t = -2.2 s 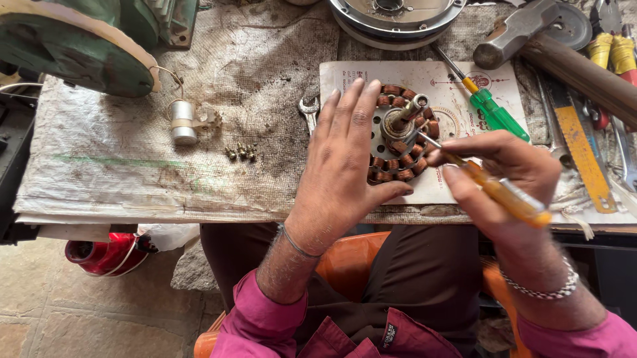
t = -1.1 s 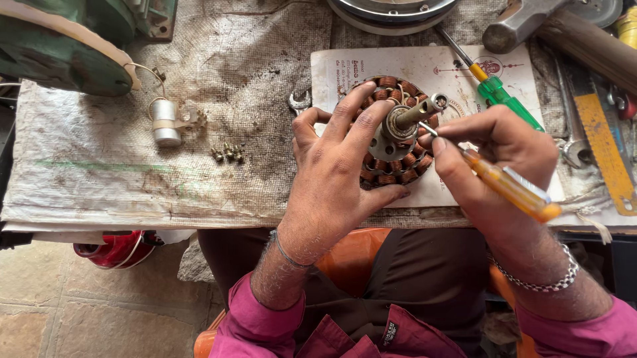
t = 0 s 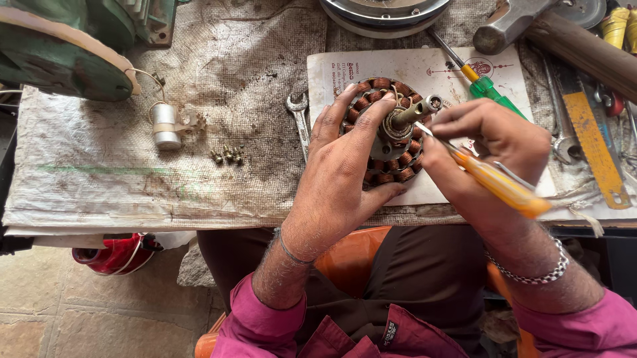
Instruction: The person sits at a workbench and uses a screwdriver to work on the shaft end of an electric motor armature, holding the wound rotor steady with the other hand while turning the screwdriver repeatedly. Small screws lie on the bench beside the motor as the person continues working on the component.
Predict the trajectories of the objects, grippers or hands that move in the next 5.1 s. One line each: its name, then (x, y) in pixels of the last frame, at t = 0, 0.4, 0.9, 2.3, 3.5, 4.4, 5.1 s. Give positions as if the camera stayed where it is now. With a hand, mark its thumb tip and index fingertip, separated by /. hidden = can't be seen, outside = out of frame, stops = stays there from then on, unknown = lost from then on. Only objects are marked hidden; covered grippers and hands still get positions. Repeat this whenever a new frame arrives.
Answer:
orange-handled screwdriver: (482, 171) (488, 176) (475, 172) (479, 169) (475, 167) (476, 181) (466, 175)
right hand: (421, 136)/(436, 130) (427, 143)/(439, 142) (423, 139)/(438, 129) (428, 137)/(441, 128) (427, 137)/(439, 129) (423, 151)/(433, 143) (416, 150)/(425, 139)

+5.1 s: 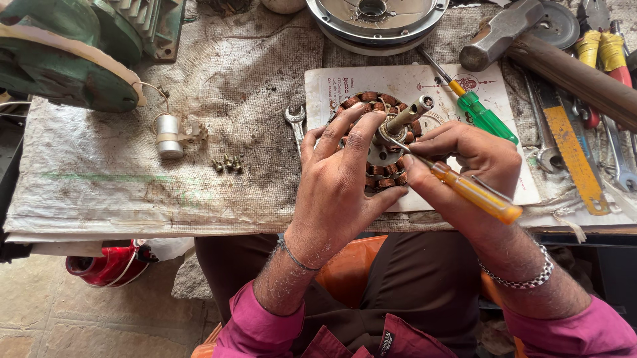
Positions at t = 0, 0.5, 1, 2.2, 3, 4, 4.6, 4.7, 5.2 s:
orange-handled screwdriver: (454, 181) (444, 175) (457, 183) (449, 179) (447, 182) (441, 180) (444, 183) stops
left hand: (402, 194)/(378, 112) (405, 193)/(381, 114) (405, 191)/(374, 99) (404, 192)/(377, 105) (408, 191)/(371, 98) (405, 185)/(374, 99) (404, 186)/(373, 103) stops
right hand: (407, 157)/(414, 148) (401, 155)/(409, 142) (409, 159)/(415, 151) (406, 158)/(414, 144) (400, 161)/(420, 148) (418, 165)/(423, 156) (417, 163)/(425, 155) stops

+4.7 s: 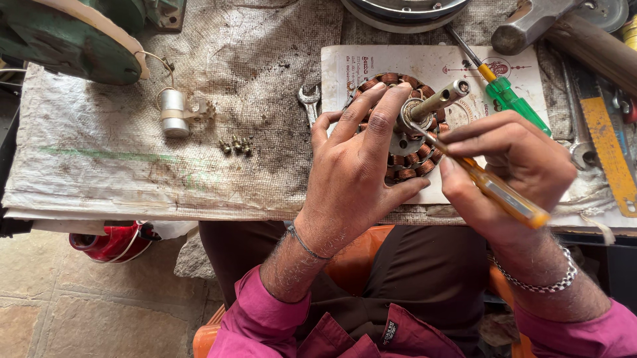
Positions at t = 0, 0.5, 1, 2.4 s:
orange-handled screwdriver: (479, 176) (477, 178) (465, 171) (465, 172)

